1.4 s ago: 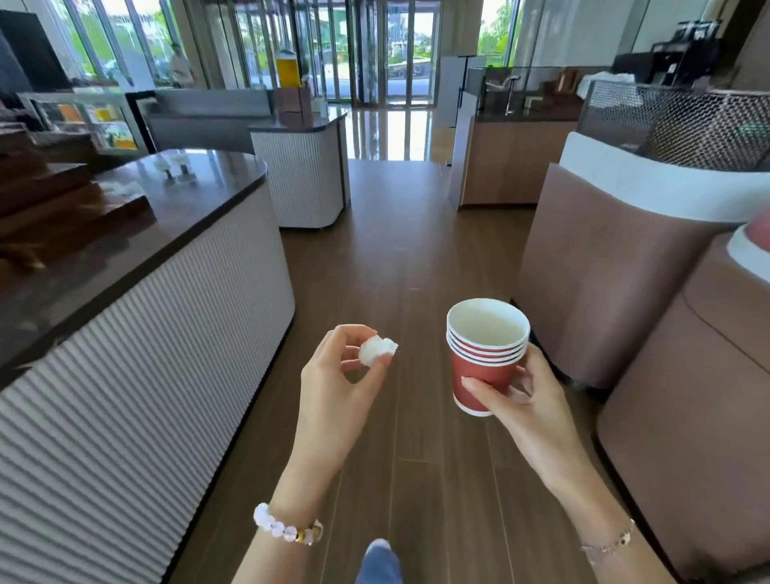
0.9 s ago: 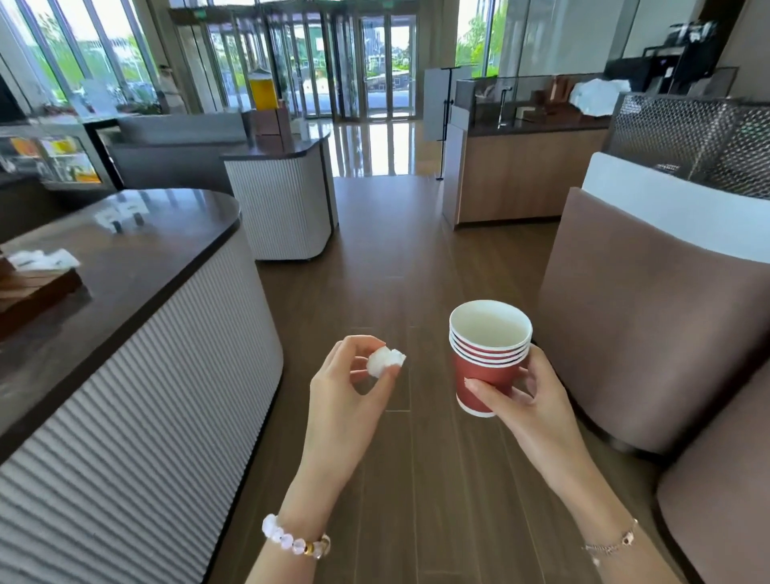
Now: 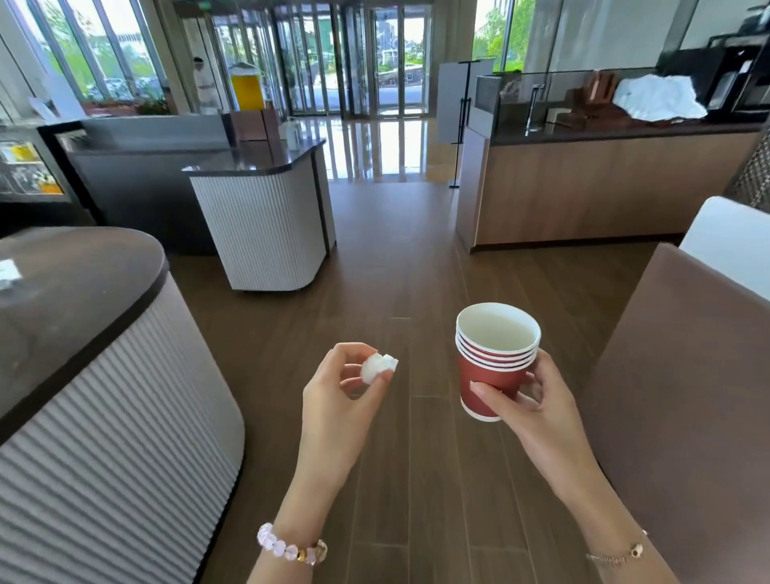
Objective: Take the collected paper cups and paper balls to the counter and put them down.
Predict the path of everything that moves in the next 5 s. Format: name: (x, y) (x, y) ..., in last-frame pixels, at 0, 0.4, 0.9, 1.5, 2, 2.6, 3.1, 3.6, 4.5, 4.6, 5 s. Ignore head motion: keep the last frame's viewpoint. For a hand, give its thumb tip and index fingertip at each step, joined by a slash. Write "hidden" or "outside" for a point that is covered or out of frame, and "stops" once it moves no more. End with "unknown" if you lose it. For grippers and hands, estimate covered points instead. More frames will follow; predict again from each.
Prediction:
stack of red paper cups: (494, 360) (478, 256) (483, 202) (525, 162) (565, 152) (647, 156) (759, 160) outside outside outside outside
crumpled white paper ball: (378, 367) (403, 257) (434, 195) (490, 155) (534, 142) (617, 141) (730, 139) outside outside outside outside
left hand: (391, 367)/(382, 360) (411, 254)/(404, 252) (440, 192)/(435, 188) (495, 154)/(492, 150) (538, 141)/(537, 137) (620, 142)/(620, 139) (733, 141)/(734, 138) outside outside outside outside
right hand: (472, 396)/(495, 345) (461, 276)/(481, 249) (469, 214)/(486, 198) (513, 170)/(528, 157) (553, 160)/(568, 149) (631, 161)/(654, 155) (739, 165)/(767, 158) outside outside outside outside

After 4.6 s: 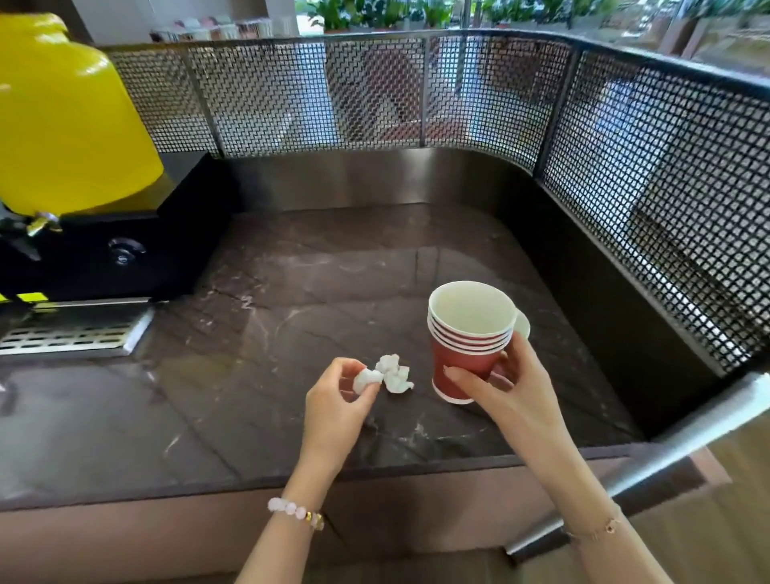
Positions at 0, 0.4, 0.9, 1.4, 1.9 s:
stack of red paper cups: (468, 341) (476, 345) (465, 338) (483, 299) (542, 274)
left hand: (378, 381)/(369, 375) (379, 394)/(373, 387) (376, 383)/(359, 348) (394, 359)/(375, 315) (425, 350)/(406, 311)
right hand: (444, 376)/(478, 319) (454, 379)/(487, 332) (443, 372)/(476, 328) (462, 335)/(490, 278) (513, 309)/(541, 269)

